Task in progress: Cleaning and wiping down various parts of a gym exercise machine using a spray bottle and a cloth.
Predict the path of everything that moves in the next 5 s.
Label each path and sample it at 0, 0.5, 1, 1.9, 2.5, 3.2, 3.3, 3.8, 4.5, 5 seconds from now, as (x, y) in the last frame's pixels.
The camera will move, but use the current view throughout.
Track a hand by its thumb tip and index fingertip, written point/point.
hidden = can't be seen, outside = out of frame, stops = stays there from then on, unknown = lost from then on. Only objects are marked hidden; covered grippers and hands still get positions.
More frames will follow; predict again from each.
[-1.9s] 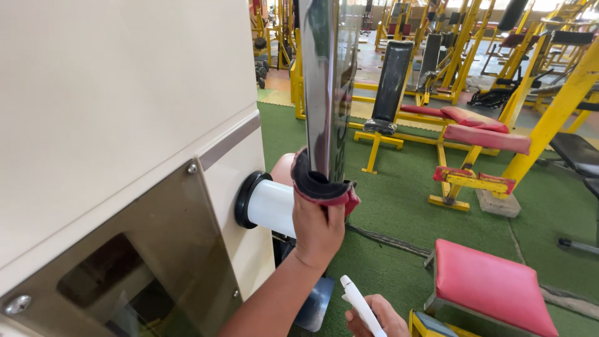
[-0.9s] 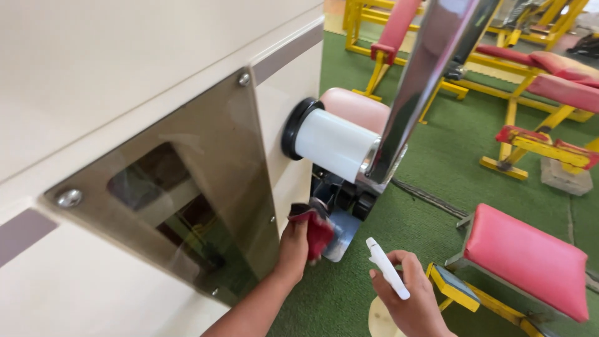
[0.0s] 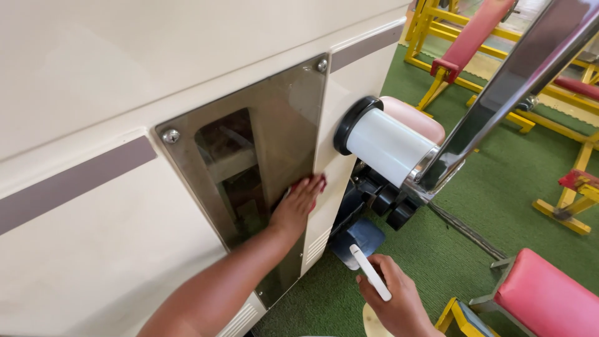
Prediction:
red and black cloth: (307, 186) (312, 213) (383, 265) (352, 255) (377, 235) (402, 220) (401, 221) (382, 214) (402, 183) (402, 180)
spray bottle with white trigger: (373, 291) (429, 318) (460, 332) (414, 289) (444, 263) (471, 231) (476, 229) (470, 225) (480, 225) (472, 228)
left hand: (303, 211)/(318, 187) (325, 226)/(325, 216) (378, 247)/(389, 254) (341, 235)/(355, 230) (368, 223)/(374, 218) (386, 213)/(393, 206) (384, 215)/(391, 210) (389, 226)/(374, 214) (398, 191)/(425, 177) (399, 194)/(424, 172)
right hand: (359, 279)/(367, 262) (413, 303)/(423, 288) (443, 317)/(462, 287) (401, 281)/(415, 255) (438, 260)/(439, 227) (463, 231)/(454, 205) (467, 228)/(456, 203) (463, 224)/(446, 202) (471, 222)/(460, 200) (465, 224)/(453, 204)

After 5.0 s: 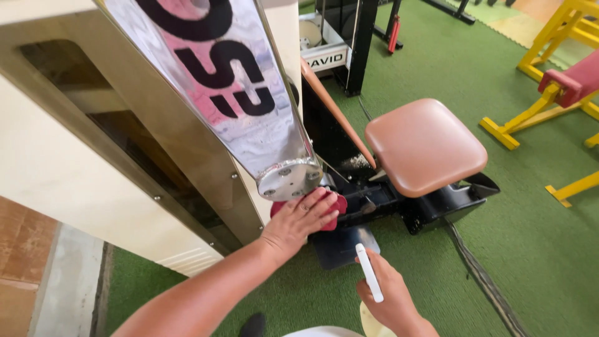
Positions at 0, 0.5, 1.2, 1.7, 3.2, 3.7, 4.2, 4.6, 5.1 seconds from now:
red and black cloth: (311, 209) (315, 228) (334, 196) (344, 192) (314, 244) (302, 257) (328, 225) (334, 216) (388, 276)
spray bottle with white trigger: (372, 290) (370, 301) (371, 298) (383, 298) (377, 323) (381, 327) (378, 323) (397, 334) outside
left hand: (305, 223)/(338, 206) (315, 236)/(339, 225) (355, 216)/(351, 205) (341, 205)/(350, 187) (284, 202)/(319, 200) (293, 239)/(314, 235) (346, 248)/(343, 208) (362, 230)/(357, 221) (391, 285)/(394, 272)
right hand: (366, 282)/(362, 253) (363, 297)/(361, 264) (363, 295)/(362, 258) (373, 295)/(371, 262) (372, 316)/(371, 282) (371, 318)/(370, 283) (369, 314)/(368, 278) (389, 326)/(387, 289) (407, 335)/(406, 295)

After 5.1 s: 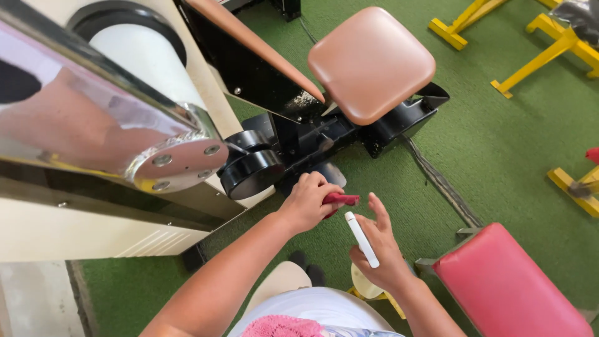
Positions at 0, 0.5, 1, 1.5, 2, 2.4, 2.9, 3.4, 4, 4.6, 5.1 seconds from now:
red and black cloth: (337, 198) (392, 186) (397, 175) (373, 198) (357, 210) (342, 230) (327, 219) (318, 209) (330, 192) (315, 187) (273, 239)
spray bottle with white trigger: (364, 256) (385, 234) (373, 216) (329, 231) (316, 256) (295, 272) (276, 257) (273, 246) (277, 246) (274, 249) (250, 271)
left hand: (340, 206)/(342, 193) (352, 215)/(353, 188) (371, 236)/(376, 211) (339, 232)/(323, 210) (325, 251)/(311, 233) (303, 261)/(294, 250) (283, 251)/(268, 244) (285, 245)/(275, 239) (288, 248)/(281, 241) (283, 251)/(278, 244) (261, 268)/(256, 268)
right hand: (358, 248)/(352, 214) (380, 225)/(389, 197) (356, 213)/(385, 177) (382, 203)/(379, 197) (365, 217)/(361, 206) (346, 234)/(344, 229) (336, 231)/(331, 219) (323, 226)/(315, 210) (326, 206)/(326, 196) (311, 201)/(308, 189) (280, 258)/(267, 249)

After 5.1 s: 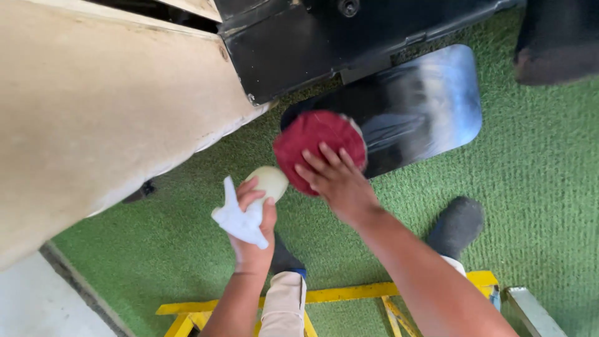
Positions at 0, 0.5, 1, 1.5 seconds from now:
red and black cloth: (319, 150) (351, 149) (348, 117) (413, 73)
spray bottle with white trigger: (251, 201) (278, 181) (295, 166) (291, 167)
left hand: (275, 203)/(266, 199) (304, 188)/(292, 181) (312, 176)/(304, 163) (311, 179)/(302, 163)
right hand: (318, 189)/(300, 164) (352, 184)/(335, 161) (347, 153)/(337, 126) (433, 114)/(452, 78)

